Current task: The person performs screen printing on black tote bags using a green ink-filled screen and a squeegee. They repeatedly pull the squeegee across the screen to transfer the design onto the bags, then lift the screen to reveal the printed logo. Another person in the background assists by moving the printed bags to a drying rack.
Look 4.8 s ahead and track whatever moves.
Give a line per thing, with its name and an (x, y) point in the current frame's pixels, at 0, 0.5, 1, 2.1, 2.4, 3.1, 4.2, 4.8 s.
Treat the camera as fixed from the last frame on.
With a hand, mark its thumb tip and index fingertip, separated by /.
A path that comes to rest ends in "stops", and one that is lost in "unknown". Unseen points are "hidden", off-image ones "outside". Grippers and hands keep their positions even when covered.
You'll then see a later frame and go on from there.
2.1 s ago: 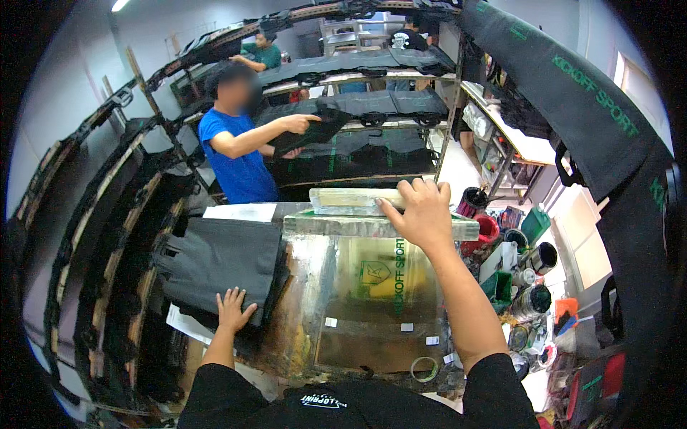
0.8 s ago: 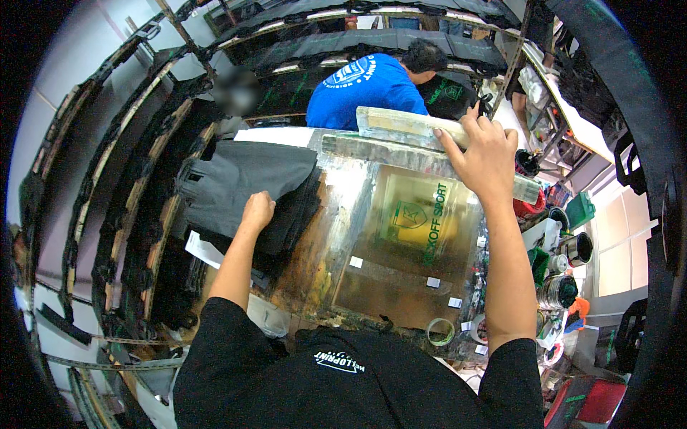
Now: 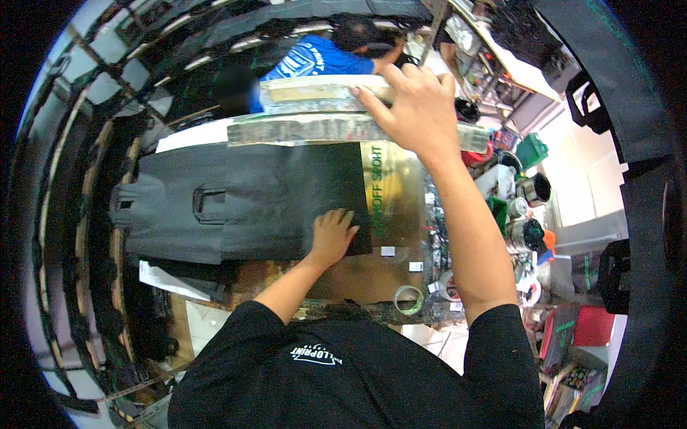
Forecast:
screen printing frame with green ink: (354, 129) (351, 115) (347, 115) (341, 157) (349, 158) (340, 156) (353, 193) (348, 182)
wooden squeegee: (343, 93) (341, 78) (338, 77) (340, 170) (338, 124) (345, 173) (348, 132) (341, 130)
black tote bag: (292, 201) (348, 191) (350, 186) (334, 228) (350, 208) (264, 182) stops
left hand: (354, 230)/(351, 214) (381, 232)/(382, 211) (382, 244)/(382, 221) (239, 243)/(273, 203) (379, 277)/(377, 232) (219, 222)/(271, 195) (276, 257)/(298, 267) (330, 138)/(314, 122)
right hand: (357, 94)/(390, 85) (352, 77)/(383, 64) (356, 80)/(391, 62) (360, 182)/(389, 163) (353, 124)/(390, 115) (375, 186)/(385, 157) (370, 143)/(367, 121) (369, 140)/(364, 124)

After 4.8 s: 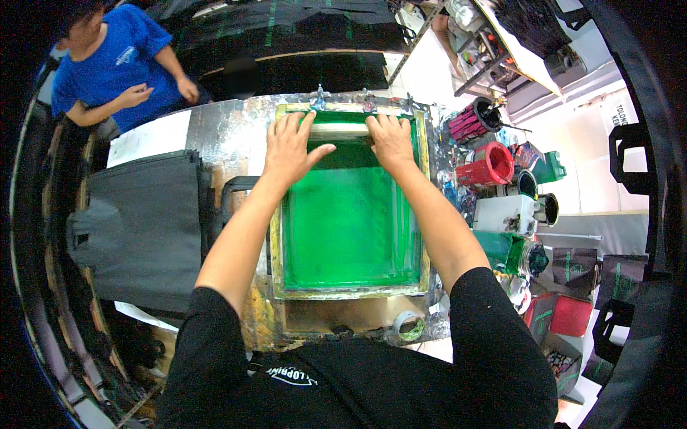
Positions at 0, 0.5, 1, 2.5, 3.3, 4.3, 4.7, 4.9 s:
screen printing frame with green ink: (350, 201) (350, 201) (350, 201) (374, 162) (376, 160) (346, 140) (348, 150) (366, 160)
wooden squeegee: (341, 132) (343, 205) (343, 267) (373, 142) (375, 127) (362, 128) (364, 129) (360, 141)
black tote bag: (236, 193) (236, 193) (236, 193) (354, 217) (205, 270) (426, 115) stops
black tote bag: (145, 227) (145, 227) (145, 227) (145, 227) (145, 227) (137, 226) (196, 227) (288, 218)
left hand: (329, 146)/(308, 123) (327, 214)/(306, 207) (329, 275)/(308, 268) (291, 256)/(255, 241) (119, 214)/(117, 206) (170, 265)/(166, 256) (265, 252)/(256, 238) (353, 289)/(333, 248)
right hand: (373, 142)/(369, 123) (377, 206)/(372, 198) (377, 266)/(372, 259) (406, 157)/(451, 137) (419, 148)/(458, 121) (422, 142)/(458, 118) (418, 148)/(458, 127) (410, 154)/(454, 130)

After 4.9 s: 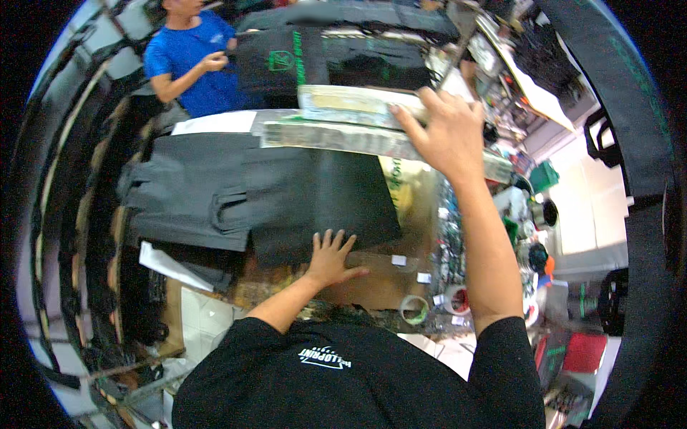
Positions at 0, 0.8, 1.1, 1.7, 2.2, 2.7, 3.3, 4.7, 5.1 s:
screen printing frame with green ink: (381, 142) (385, 145) (388, 137) (378, 186) stops
wooden squeegee: (370, 107) (379, 107) (380, 104) (368, 220) (360, 233) (369, 159) (373, 133) (358, 252) (359, 251)
black tote bag: (320, 204) (371, 206) (372, 197) (291, 181) stops
left hand: (366, 269)/(353, 233) (383, 291)/(389, 248) (385, 288)/(386, 246) (284, 240)/(302, 247) (288, 246)/(305, 256) (290, 254)/(307, 263) (320, 224)/(308, 243) (345, 258)/(328, 248) (325, 269)/(303, 236)
right hand: (395, 111)/(426, 106) (392, 110)/(424, 104) (394, 110)/(426, 106) (394, 237)/(395, 213) (386, 248)/(385, 228) (390, 172)/(389, 151) (393, 145)/(392, 124) (387, 256)/(384, 248) (386, 260)/(378, 243)

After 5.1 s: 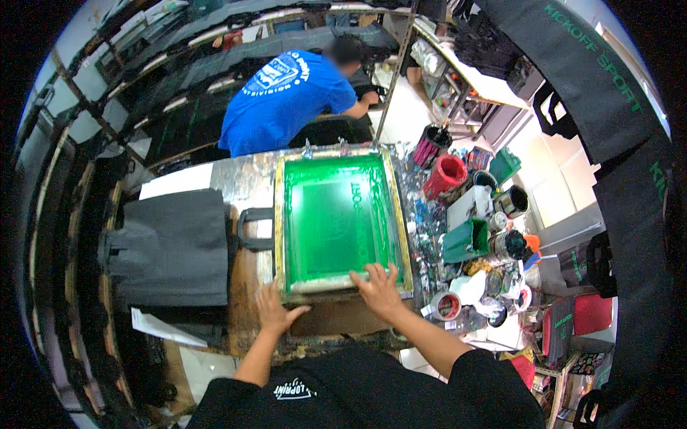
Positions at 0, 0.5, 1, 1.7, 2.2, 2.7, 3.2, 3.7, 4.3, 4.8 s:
screen printing frame with green ink: (340, 220) (339, 220) (336, 188) (334, 184) (333, 184) (338, 184) (333, 185) (334, 185) (336, 188) (336, 178)
wooden squeegee: (336, 283) (338, 285) (327, 183) (323, 165) (320, 176) (325, 177) (321, 180) (321, 169) (322, 172) (320, 152)
black tote bag: (258, 230) (258, 230) (258, 230) (336, 244) (238, 241) (204, 206) (204, 206) (204, 206) (204, 206) hidden
black tote bag: (172, 249) (172, 249) (172, 249) (172, 249) (172, 249) (172, 249) (172, 249) (187, 239) (288, 261) (333, 233)
left hand: (308, 307)/(279, 279) (294, 311)/(274, 288) (261, 228)/(229, 210) (274, 240)/(269, 241) (156, 228)/(155, 227) (154, 243)/(146, 251) (212, 290)/(198, 277) (218, 272)/(214, 262) (344, 307)/(325, 276) (366, 300)/(361, 261)
right hand: (364, 286)/(352, 271) (363, 293)/(355, 277) (334, 199)/(356, 167) (337, 176)/(362, 153) (335, 185)/(359, 161) (349, 188)/(370, 159) (341, 189)/(363, 166) (337, 179)/(361, 160) (339, 181)/(363, 160) (332, 154)/(360, 137)

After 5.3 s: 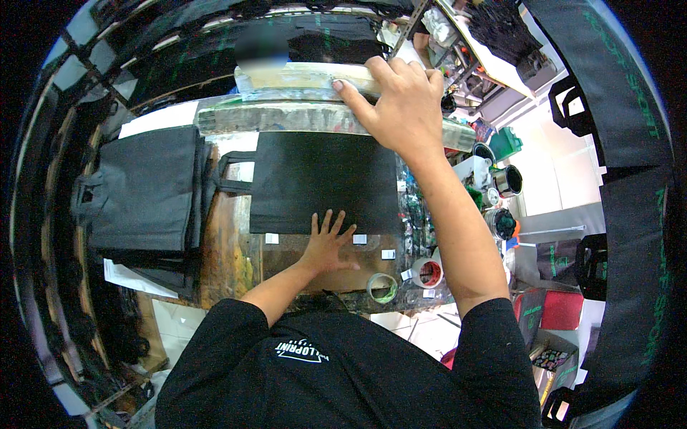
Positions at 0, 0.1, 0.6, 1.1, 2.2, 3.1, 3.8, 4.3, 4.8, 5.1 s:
screen printing frame with green ink: (335, 118) (336, 118) (332, 132) (326, 166) (324, 168) (325, 169) stops
wooden squeegee: (322, 82) (323, 81) (325, 104) (318, 209) (320, 155) (321, 106) (317, 127) (316, 199) (316, 226) (318, 237)
black tote bag: (324, 183) (324, 182) (236, 171) stops
left hand: (357, 268)/(355, 225) (357, 270)/(355, 227) (274, 205)/(282, 176) (238, 234)/(260, 235) (241, 236)/(266, 239) (262, 234)/(269, 268) (307, 133)/(288, 128) (306, 207)/(286, 201) (303, 245)/(282, 218) (273, 260)/(252, 232)
right hand: (338, 90)/(374, 76) (339, 91)/(374, 77) (335, 112)/(369, 99) (348, 220)/(346, 195) (347, 169)/(344, 147) (342, 118)/(340, 95) (343, 131)/(338, 124) (345, 200)/(340, 193) (346, 234)/(339, 218) (343, 247)/(336, 232)

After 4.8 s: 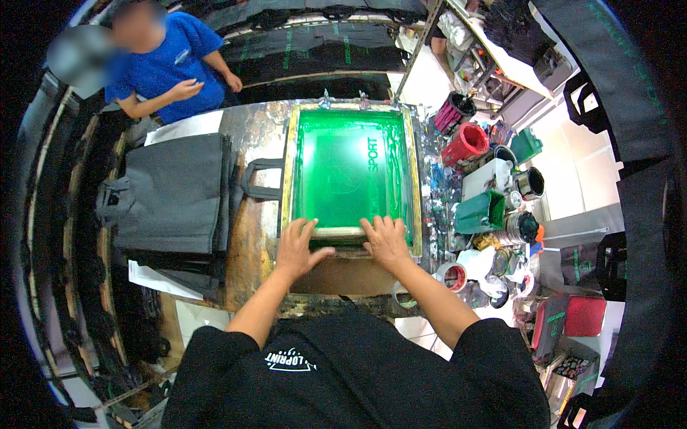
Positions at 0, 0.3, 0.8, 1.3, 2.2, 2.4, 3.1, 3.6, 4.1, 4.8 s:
screen printing frame with green ink: (352, 175) (352, 180) (356, 162) (358, 126) (363, 112) (366, 114) (361, 125) (353, 123) (357, 123) (360, 120)
wooden squeegee: (341, 233) (344, 244) (345, 208) (347, 86) (347, 70) (350, 72) (343, 88) (341, 88) (346, 85) (345, 79)
black tote bag: (264, 179) (264, 179) (264, 179) (350, 187) (236, 167) (221, 151) (221, 151) hidden hidden hidden
black tote bag: (170, 193) (170, 193) (170, 193) (170, 193) (170, 193) (170, 193) (170, 193) (214, 185) (330, 194) (350, 186)
left hand: (329, 251)/(308, 225) (299, 266)/(279, 239) (287, 237)/(257, 208) (297, 231)/(268, 217) (153, 186)/(143, 189) (172, 208)/(155, 210) (196, 230)/(190, 223) (247, 201)/(244, 204) (353, 267)/(348, 228) (399, 263)/(385, 223)
right hand: (371, 241)/(364, 225) (368, 253)/(361, 238) (369, 217)/(374, 189) (354, 86)/(385, 73) (361, 75)/(391, 64) (368, 77)/(396, 67) (364, 91)/(391, 82) (364, 88)/(390, 78) (359, 84)/(390, 74) (359, 75)/(392, 64)

